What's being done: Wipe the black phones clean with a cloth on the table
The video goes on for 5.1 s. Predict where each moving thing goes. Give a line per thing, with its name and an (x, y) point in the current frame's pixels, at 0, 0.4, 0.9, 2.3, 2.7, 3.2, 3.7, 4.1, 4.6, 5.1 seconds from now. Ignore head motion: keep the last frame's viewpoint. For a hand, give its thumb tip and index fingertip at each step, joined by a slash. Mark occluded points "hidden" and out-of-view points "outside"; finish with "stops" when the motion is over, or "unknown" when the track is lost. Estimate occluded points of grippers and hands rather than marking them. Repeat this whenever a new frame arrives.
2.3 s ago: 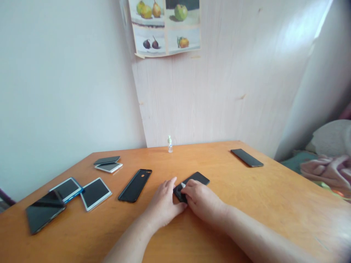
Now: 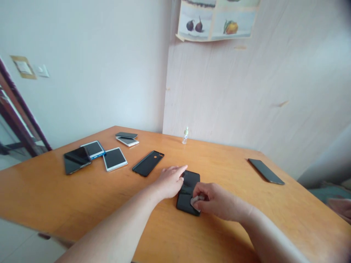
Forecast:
black smartphone: (189, 192) (190, 194) (190, 194) (192, 193) (192, 192) (190, 195) (189, 194) (188, 195) (190, 188) (197, 175)
small grey cloth: (195, 201) (194, 191) (195, 184) hidden hidden (186, 200) hidden hidden hidden hidden
left hand: (181, 179)/(187, 167) (181, 177)/(186, 166) (181, 174)/(187, 166) (184, 172)/(189, 167) (187, 165)/(189, 169) (186, 162)/(188, 167) (185, 160)/(187, 165) (185, 160)/(187, 167) (187, 163)/(188, 171) (198, 192)/(188, 166)
right hand: (199, 203)/(197, 201) (201, 195)/(194, 197) (200, 185)/(194, 183) (198, 202)/(192, 190) (193, 197)/(191, 184) (187, 227)/(183, 202) (178, 219)/(176, 196) (191, 195)/(191, 181) (190, 211)/(184, 189) (204, 175)/(200, 170)

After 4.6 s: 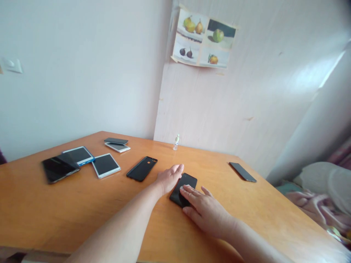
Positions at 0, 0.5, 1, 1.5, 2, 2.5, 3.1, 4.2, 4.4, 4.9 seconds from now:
black smartphone: (184, 190) (190, 177) (191, 177) (191, 177) (191, 177) (191, 177) (197, 181) stops
left hand: (182, 166)/(182, 174) (192, 192)/(181, 170) (190, 191)/(182, 169) (186, 189)/(182, 170) (183, 188)/(178, 170) (184, 188)/(179, 169) (186, 190)/(183, 170) (186, 191)/(181, 166) stops
right hand: (187, 209)/(180, 191) (196, 178)/(192, 173) (193, 179)/(188, 174) (201, 174)/(196, 172) (188, 188)/(181, 179) (191, 185)/(185, 178) (188, 187)/(182, 178) (186, 188)/(181, 178) (196, 180)/(194, 174) (190, 184)/(187, 176)

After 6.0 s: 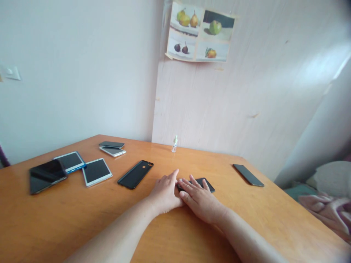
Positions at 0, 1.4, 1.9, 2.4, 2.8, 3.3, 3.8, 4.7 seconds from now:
small grey cloth: hidden hidden (207, 185) (203, 191) (185, 203) (185, 202) (189, 198) (207, 186)
left hand: (183, 199)/(178, 171) (185, 202)/(183, 183) (185, 202)/(183, 183) (183, 201)/(183, 184) (181, 199)/(182, 184) (180, 198)/(182, 183) (180, 196)/(182, 183) (175, 194)/(181, 181)
right hand: (183, 193)/(181, 182) (201, 190)/(201, 182) (206, 191)/(203, 184) (204, 198)/(200, 192) (194, 213)/(185, 200) (195, 209)/(187, 201) (197, 205)/(190, 197) (207, 190)/(206, 190)

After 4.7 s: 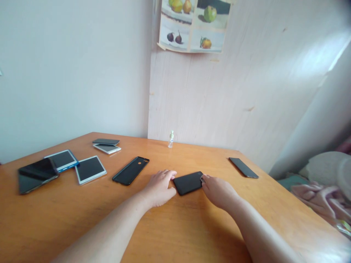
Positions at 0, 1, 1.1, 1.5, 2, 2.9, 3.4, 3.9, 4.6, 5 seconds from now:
small grey cloth: (202, 180) hidden hidden hidden hidden hidden hidden (180, 189) (197, 187) (183, 196)
left hand: (171, 188)/(177, 176) (171, 188)/(177, 176) (171, 188)/(177, 176) (172, 187)/(177, 175) (181, 196)/(178, 176) stops
right hand: (203, 183)/(202, 184) (192, 180)/(190, 175) (193, 179)/(192, 173) (191, 180)/(189, 173) (191, 180)/(189, 173) (187, 191)/(180, 181) (186, 194)/(180, 183) (189, 197)/(182, 187) (200, 191)/(194, 186) (192, 200)/(183, 190)

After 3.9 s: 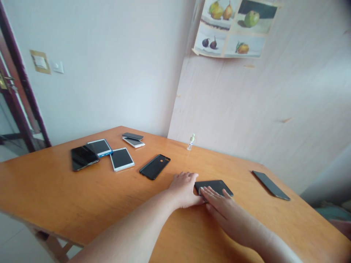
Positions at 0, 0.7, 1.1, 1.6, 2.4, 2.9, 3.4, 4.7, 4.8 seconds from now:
small grey cloth: (201, 193) (219, 194) (205, 201) (204, 197) (218, 183) (216, 181) (219, 183) (229, 174) (229, 174)
left hand: (205, 201)/(199, 179) (201, 200)/(199, 181) (202, 200)/(199, 182) (202, 199)/(200, 184) (201, 200)/(200, 183) (201, 199)/(199, 176) (201, 200)/(199, 180) (197, 190)/(201, 179) (198, 189)/(202, 181)
right hand: (212, 203)/(203, 191) (223, 199)/(215, 192) (215, 207)/(205, 194) (214, 204)/(203, 193) (220, 189)/(214, 181) (217, 186)/(213, 178) (221, 188)/(215, 181) (232, 177)/(226, 175) (232, 176)/(227, 176)

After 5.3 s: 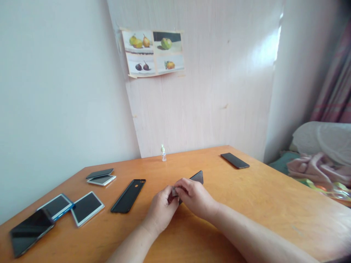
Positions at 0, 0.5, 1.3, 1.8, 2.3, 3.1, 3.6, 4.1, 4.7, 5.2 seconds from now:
small grey cloth: (175, 191) (186, 182) (180, 187) (175, 191) (185, 183) (185, 182) (177, 191) (184, 185) (180, 187) (197, 172)
right hand: (181, 187)/(177, 189) (190, 179)/(188, 182) (185, 183)/(184, 187) (181, 187)/(180, 191) (189, 180)/(188, 185) (189, 179)/(189, 183) (183, 185)/(183, 189) (187, 182)/(186, 186) (187, 183)/(185, 187) (198, 168)/(196, 173)

